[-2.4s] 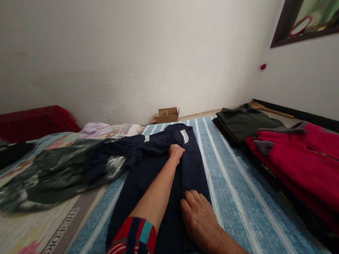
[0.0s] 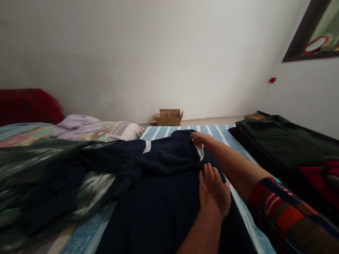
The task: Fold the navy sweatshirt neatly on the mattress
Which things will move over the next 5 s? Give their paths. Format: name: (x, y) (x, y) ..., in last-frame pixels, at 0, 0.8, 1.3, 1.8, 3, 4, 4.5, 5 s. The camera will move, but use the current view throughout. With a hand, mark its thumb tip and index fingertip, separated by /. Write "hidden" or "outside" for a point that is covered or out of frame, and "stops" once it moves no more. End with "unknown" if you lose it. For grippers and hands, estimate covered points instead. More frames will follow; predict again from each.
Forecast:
navy sweatshirt: (164, 185) (164, 184) (164, 184) (166, 189) (170, 220) (165, 226) (166, 208) (163, 196)
left hand: (225, 183)/(214, 169) (228, 182)/(215, 168) (228, 180)/(214, 167) (229, 180)/(215, 166) (234, 206)/(219, 184) (218, 222)/(210, 196) (128, 193)/(123, 208) (117, 184)/(116, 188)
right hand: (191, 145)/(192, 143) (196, 138)/(194, 135) (197, 143)/(197, 144) (199, 147)/(199, 145) outside outside (203, 180)/(200, 180) (197, 172)/(193, 165)

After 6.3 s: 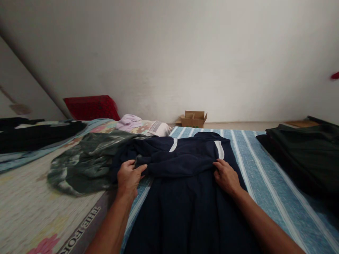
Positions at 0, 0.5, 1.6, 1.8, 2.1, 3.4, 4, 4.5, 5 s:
navy sweatshirt: (185, 183) (185, 183) (174, 188) (175, 188) (178, 188) (175, 185) (176, 185) (175, 186) (178, 181)
left hand: (148, 164)/(139, 161) (147, 160)/(143, 157) (162, 160)/(161, 154) (169, 165)/(165, 155) (176, 166)/(170, 157) (171, 162)/(169, 155) (169, 162)/(166, 156) (168, 162)/(166, 161) (161, 156)/(159, 156)
right hand: (218, 170)/(213, 164) (218, 170)/(212, 166) (165, 156)/(164, 159) (169, 152)/(171, 155) (174, 150)/(176, 153) (162, 144)/(163, 146) (170, 149)/(163, 143) (172, 146)/(167, 147) (167, 143)/(168, 140)

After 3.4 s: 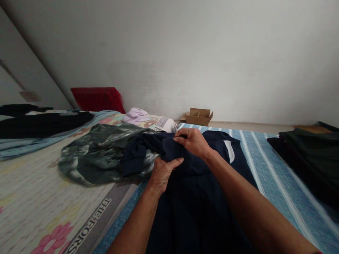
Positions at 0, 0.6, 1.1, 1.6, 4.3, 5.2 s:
navy sweatshirt: (188, 182) (188, 182) (187, 183) (189, 178) (200, 173) (193, 170)
left hand: (184, 158)/(181, 151) (182, 158)/(178, 152) (180, 158)/(177, 156) (173, 151)/(170, 151) (241, 245)/(251, 241) (240, 192)/(226, 168)
right hand: (175, 139)/(176, 141) (182, 145)/(176, 138) (185, 142)/(179, 142) (180, 138)/(180, 136) (227, 156)/(232, 156) (221, 142)/(220, 143)

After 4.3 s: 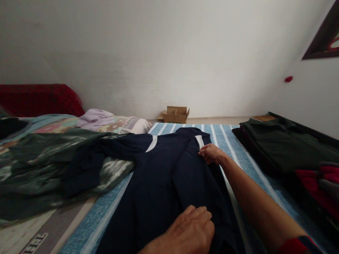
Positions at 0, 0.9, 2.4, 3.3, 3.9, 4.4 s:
navy sweatshirt: (169, 176) (165, 174) (169, 176) (170, 174) (178, 178) (173, 171)
left hand: (206, 242)/(216, 233) (207, 187)/(197, 165) (209, 162)/(202, 152) (208, 161)/(201, 151) unknown
right hand: (197, 154)/(201, 153) (192, 140)/(192, 141) outside/(192, 224) outside/(188, 226) outside/(188, 227) outside/(188, 226)

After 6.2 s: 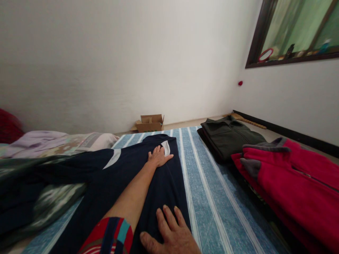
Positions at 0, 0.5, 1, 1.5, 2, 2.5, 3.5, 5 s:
navy sweatshirt: (134, 176) (135, 176) (135, 176) (134, 176) (131, 176) (123, 209) (115, 231) (115, 231)
right hand: outside/(140, 234) (152, 251)/(139, 234) outside/(140, 234) (151, 250)/(140, 234) outside/(139, 235) outside/(142, 240) outside/(146, 237) unknown

